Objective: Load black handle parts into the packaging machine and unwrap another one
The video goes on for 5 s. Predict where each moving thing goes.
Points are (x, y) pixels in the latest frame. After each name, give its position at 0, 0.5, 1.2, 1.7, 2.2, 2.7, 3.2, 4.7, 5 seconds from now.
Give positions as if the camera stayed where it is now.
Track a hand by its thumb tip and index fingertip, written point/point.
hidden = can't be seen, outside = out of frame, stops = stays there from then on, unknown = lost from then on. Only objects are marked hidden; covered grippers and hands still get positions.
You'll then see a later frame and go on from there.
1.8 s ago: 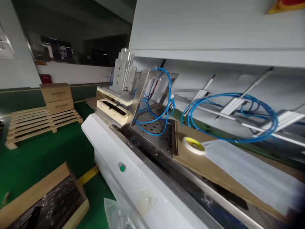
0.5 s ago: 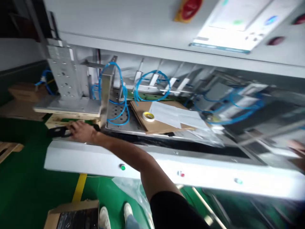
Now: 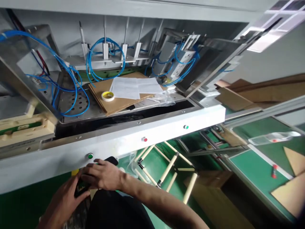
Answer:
black plastic handle part: (95, 174) (116, 138) (125, 135) (126, 134) (122, 135) stops
left hand: (84, 186)/(83, 169) (108, 146)/(105, 136) (118, 140)/(116, 132) (118, 141)/(116, 129) (108, 148)/(107, 146) (109, 151)/(108, 148) (108, 146)/(110, 146) (105, 140)/(106, 141) (105, 138)/(106, 140)
right hand: (87, 189)/(82, 177) (123, 151)/(122, 144) (126, 148)/(122, 144) (127, 146)/(124, 144) (126, 139)/(122, 135) (127, 144)/(124, 142) (126, 142)/(123, 140) (142, 132)/(141, 132) (133, 137)/(131, 132)

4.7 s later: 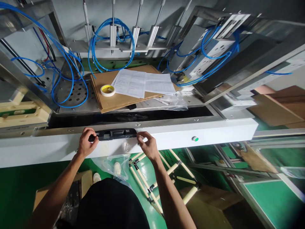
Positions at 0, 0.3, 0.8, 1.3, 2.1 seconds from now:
left hand: (96, 136)/(96, 137) (96, 134)/(96, 136) (103, 148)/(108, 137) (101, 137)/(108, 134) (107, 136)/(107, 132)
right hand: (137, 134)/(137, 134) (125, 138)/(124, 132) (108, 142)/(107, 132) (112, 138)/(110, 131) (120, 144)/(119, 141)

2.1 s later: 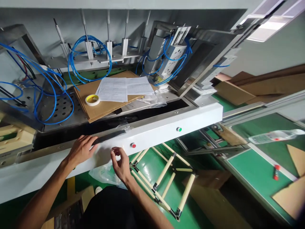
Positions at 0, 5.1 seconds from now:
left hand: (98, 144)/(98, 140) outside
right hand: (111, 150)/(110, 147) outside

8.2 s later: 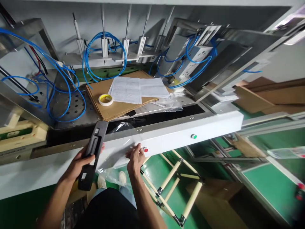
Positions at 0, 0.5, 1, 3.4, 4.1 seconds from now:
black plastic handle part: (93, 155) (91, 142) (74, 160) outside hidden
clear plastic sleeve: (123, 132) (111, 127) stops
left hand: (94, 153)/(97, 142) (94, 142)/(97, 134) (78, 156)/(83, 148) unknown
right hand: (140, 140)/(133, 147) (114, 152)/(116, 141) (108, 151)/(113, 139) (28, 188)/(22, 180) (184, 143)/(192, 141)

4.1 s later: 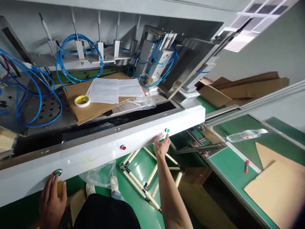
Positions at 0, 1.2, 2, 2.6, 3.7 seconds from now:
left hand: (64, 183)/(55, 175) (77, 148)/(70, 139) (75, 157)/(64, 146) (63, 167)/(52, 158) (78, 166)/(78, 158)
right hand: (158, 136)/(164, 134) (106, 144)/(106, 124) (111, 147)/(110, 128) stops

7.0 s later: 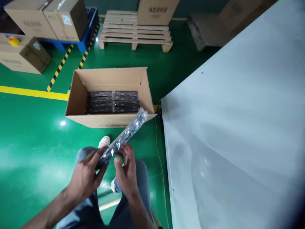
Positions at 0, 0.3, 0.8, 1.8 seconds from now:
black handle part in clear wrap: (121, 139) (112, 177) (86, 228) (80, 201)
left hand: (106, 161)/(108, 146) (95, 223)/(93, 186) outside/(94, 223) outside/(88, 221)
right hand: (116, 155)/(120, 141) (110, 201)/(94, 182) outside/(85, 218) outside

